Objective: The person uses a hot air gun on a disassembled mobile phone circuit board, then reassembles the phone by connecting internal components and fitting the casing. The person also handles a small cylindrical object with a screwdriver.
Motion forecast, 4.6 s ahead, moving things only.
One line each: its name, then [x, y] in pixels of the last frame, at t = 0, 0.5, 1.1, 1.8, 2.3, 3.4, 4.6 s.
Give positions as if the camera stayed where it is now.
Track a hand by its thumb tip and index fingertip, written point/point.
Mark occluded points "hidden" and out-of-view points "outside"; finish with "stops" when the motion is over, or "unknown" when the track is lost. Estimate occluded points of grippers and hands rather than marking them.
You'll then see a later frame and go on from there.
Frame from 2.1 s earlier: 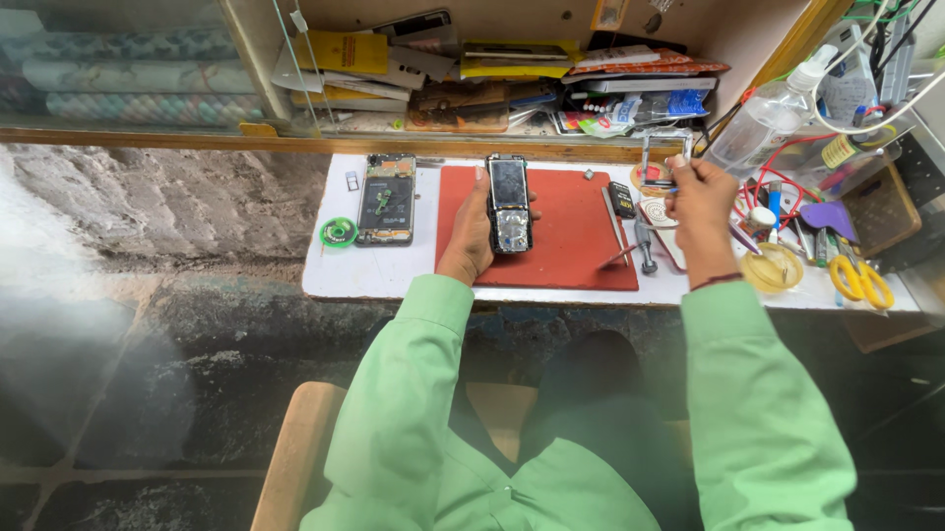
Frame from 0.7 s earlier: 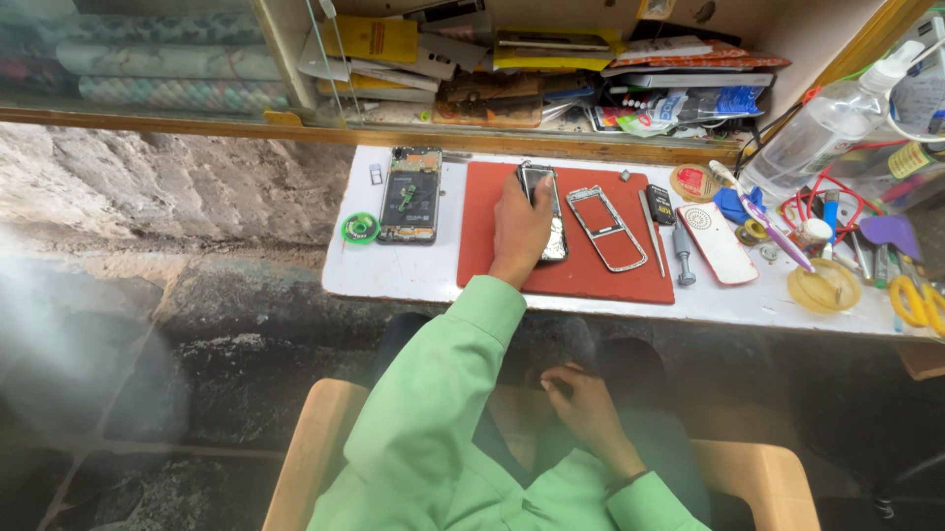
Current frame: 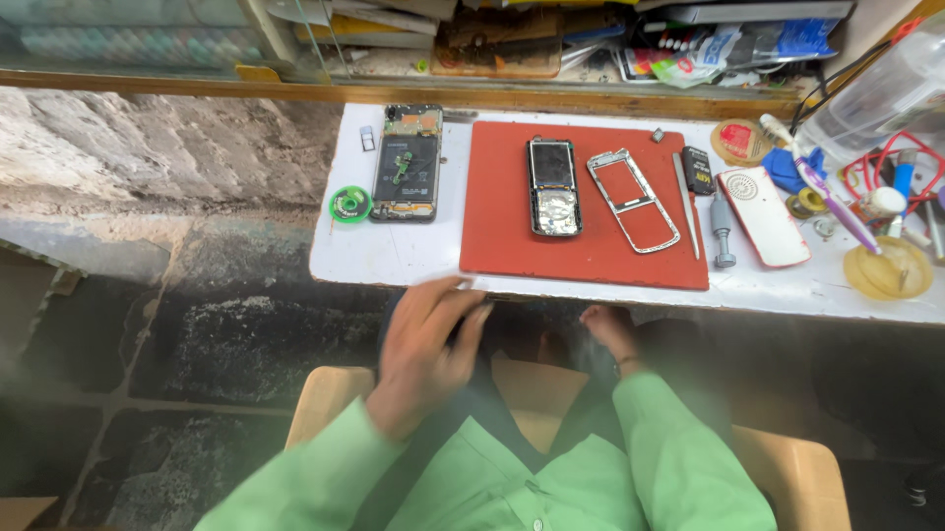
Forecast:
left hand: [481, 313]/[473, 289] [330, 409]/[264, 377] [333, 391]/[272, 373] [322, 385]/[266, 374] [312, 384]/[257, 379] [288, 374]/[242, 372] [450, 427]/[410, 419]
right hand: [578, 314]/[579, 316] [551, 283]/[554, 285] [532, 274]/[533, 275] [517, 278]/[516, 279] [508, 293]/[507, 293] [500, 310]/[496, 308] [878, 302]/[910, 222]

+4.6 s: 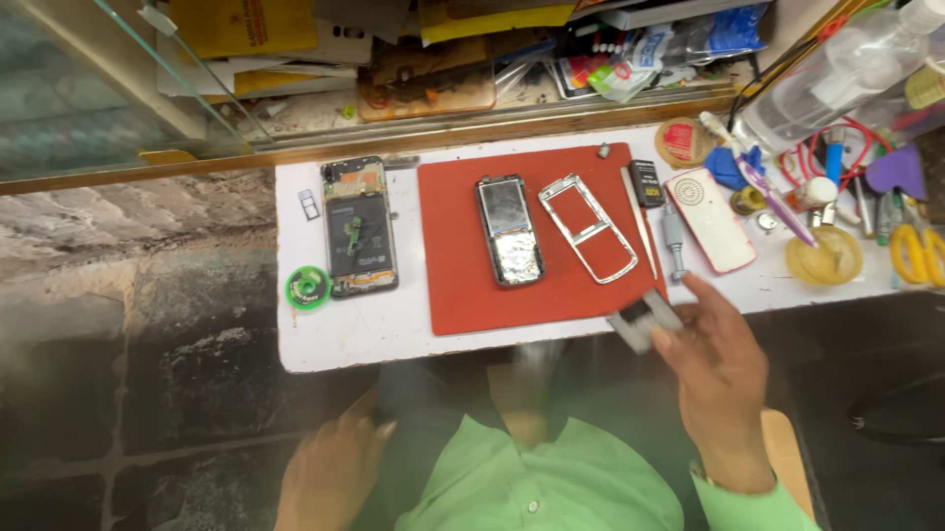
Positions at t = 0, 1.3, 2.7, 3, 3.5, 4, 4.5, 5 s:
grey keypad with red backing: [644, 320] [617, 330] [556, 186] [553, 185] [559, 193] [563, 192] [565, 190] [568, 200]
purple and white toothbrush: [759, 180] [759, 180] [572, 250] [616, 248] [603, 248] [606, 245] [629, 249] [588, 258]
left hand: [390, 425]/[364, 420] [605, 301]/[634, 289] [509, 159]/[576, 149] [507, 163]/[572, 151] [513, 166]/[581, 157] [515, 169]/[577, 156] [551, 171]/[555, 167] [511, 165]/[582, 161]
right hand: [659, 337]/[685, 278] [749, 358]/[752, 342] [598, 293]/[594, 251] [627, 294]/[628, 258] [617, 288]/[617, 245] [615, 284]/[610, 243] [639, 288]/[643, 262] [609, 296]/[606, 255]

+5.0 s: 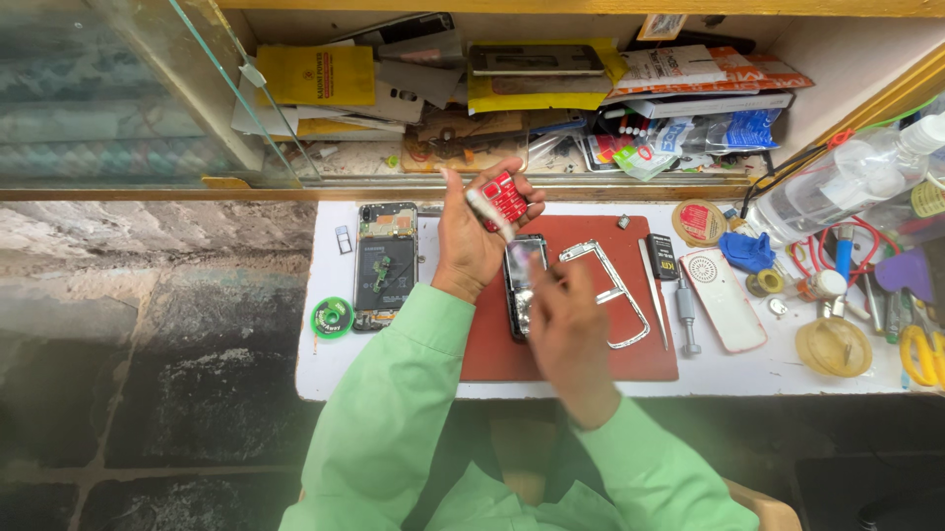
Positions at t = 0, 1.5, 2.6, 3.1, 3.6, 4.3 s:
grey keypad with red backing: [501, 201] [504, 207] [576, 252] [624, 314] stops
purple and white toothbrush: [518, 254] [519, 268] [744, 281] stops
left hand: [445, 168]/[512, 164] [449, 169]/[517, 174] [536, 206]/[587, 208] [509, 186]/[524, 193] [509, 185]/[520, 191] [510, 185]/[517, 188]
right hand: [542, 290]/[536, 251] [545, 307]/[541, 268] [589, 268]/[592, 247] [626, 345]/[620, 314] [611, 354]/[609, 324] [598, 336]/[611, 314]

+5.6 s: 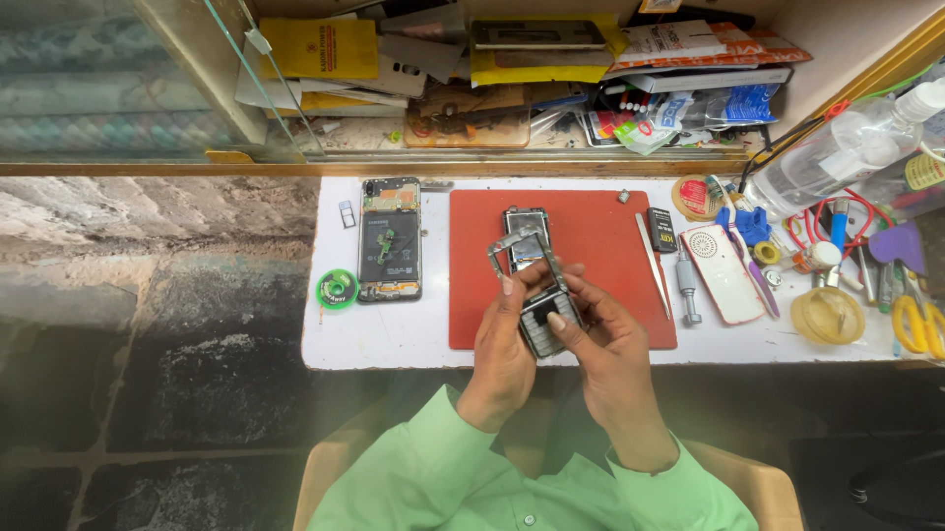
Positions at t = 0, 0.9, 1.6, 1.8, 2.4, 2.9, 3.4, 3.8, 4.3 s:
black keypad phone body: [529, 248] [526, 254] [589, 246] [575, 243] [515, 251] [519, 245] [521, 269] [558, 276] [564, 286]
silver phone front frame: [536, 292] [436, 275] [503, 258] [505, 258] [500, 257] [501, 246] [513, 279] [562, 264] [565, 274]
grey keypad with red backing: [549, 323] [458, 300] [511, 287] [512, 289] hidden hidden hidden hidden hidden
left hand: [501, 278]/[553, 264] [454, 285]/[453, 249] [468, 239]/[523, 236] [476, 242]/[526, 237] [488, 242]/[538, 236] [498, 253]/[537, 234] [482, 235]/[492, 213] [501, 257]/[507, 232] [524, 277]/[526, 255]
right hand: [554, 323]/[561, 281] [502, 281]/[563, 222] [600, 258]/[592, 231] [605, 245]/[589, 213] [510, 275]/[529, 231] [517, 286]/[532, 235] [522, 304]/[552, 244] [586, 303]/[593, 271] [597, 306]/[604, 273]

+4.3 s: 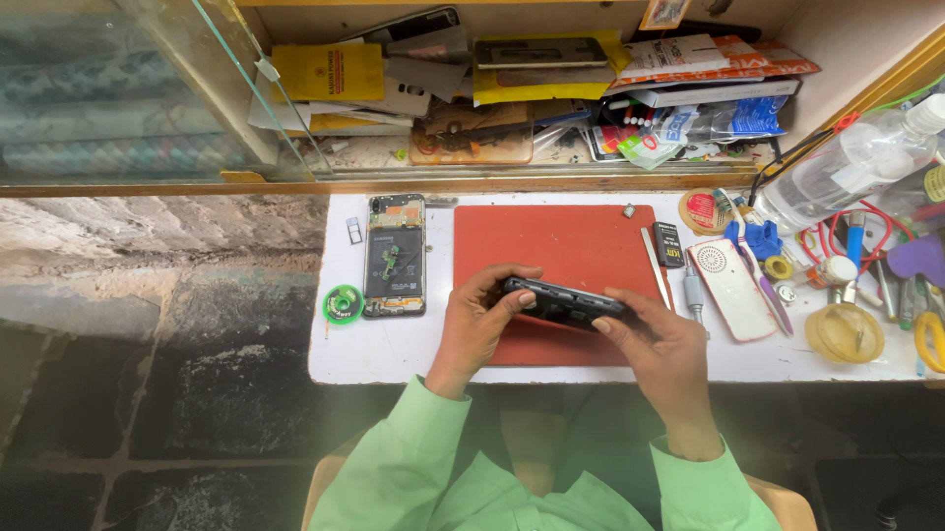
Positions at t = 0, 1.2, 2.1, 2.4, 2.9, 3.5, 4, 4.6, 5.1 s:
silver phone front frame: [567, 292] [569, 312] [562, 325] stops
grey precision screwdriver: [694, 294] [694, 294] [694, 294] [697, 287] [675, 235] [681, 237] [659, 300] [647, 314] [642, 314]
small metal cylindrical piece: [628, 211] [628, 211] [628, 211] [628, 211] [628, 211] [662, 184] [631, 246] [619, 261] [618, 267]
left hand: [527, 294]/[530, 273] [541, 320]/[540, 286] [526, 325]/[520, 271] [526, 326]/[510, 265] [525, 326]/[513, 270] [523, 324]/[512, 270] [572, 295]/[565, 262] [613, 271]/[616, 250] [621, 273]/[620, 257]
right hand: [601, 324]/[608, 291] [612, 291]/[609, 286] [650, 307]/[659, 291] [684, 295]/[704, 278] [668, 243]/[673, 219] [684, 230]/[674, 208] [666, 297]/[654, 272] [665, 306]/[637, 290] [659, 310]/[635, 287]

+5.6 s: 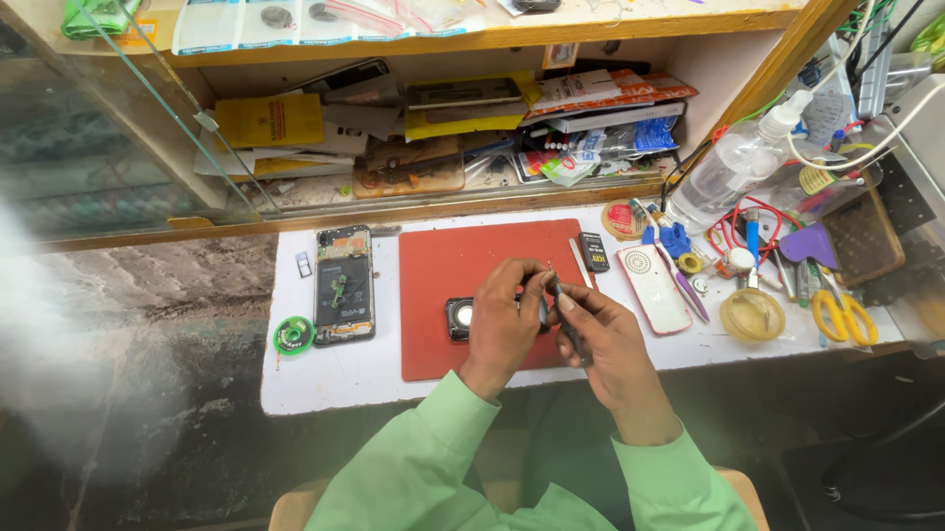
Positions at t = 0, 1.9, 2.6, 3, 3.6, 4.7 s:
grey precision screwdriver: [570, 327] [612, 266] stops
left hand: [544, 272]/[539, 272] [440, 287]/[437, 290] [481, 244]/[475, 242] [481, 239]/[476, 239] [492, 228]/[482, 234] [435, 289]/[438, 291]
right hand: [571, 302]/[556, 291] [788, 124]/[862, 71] [479, 264]/[502, 208] [570, 255]/[574, 234] [587, 286]/[591, 272] [610, 282]/[626, 262]

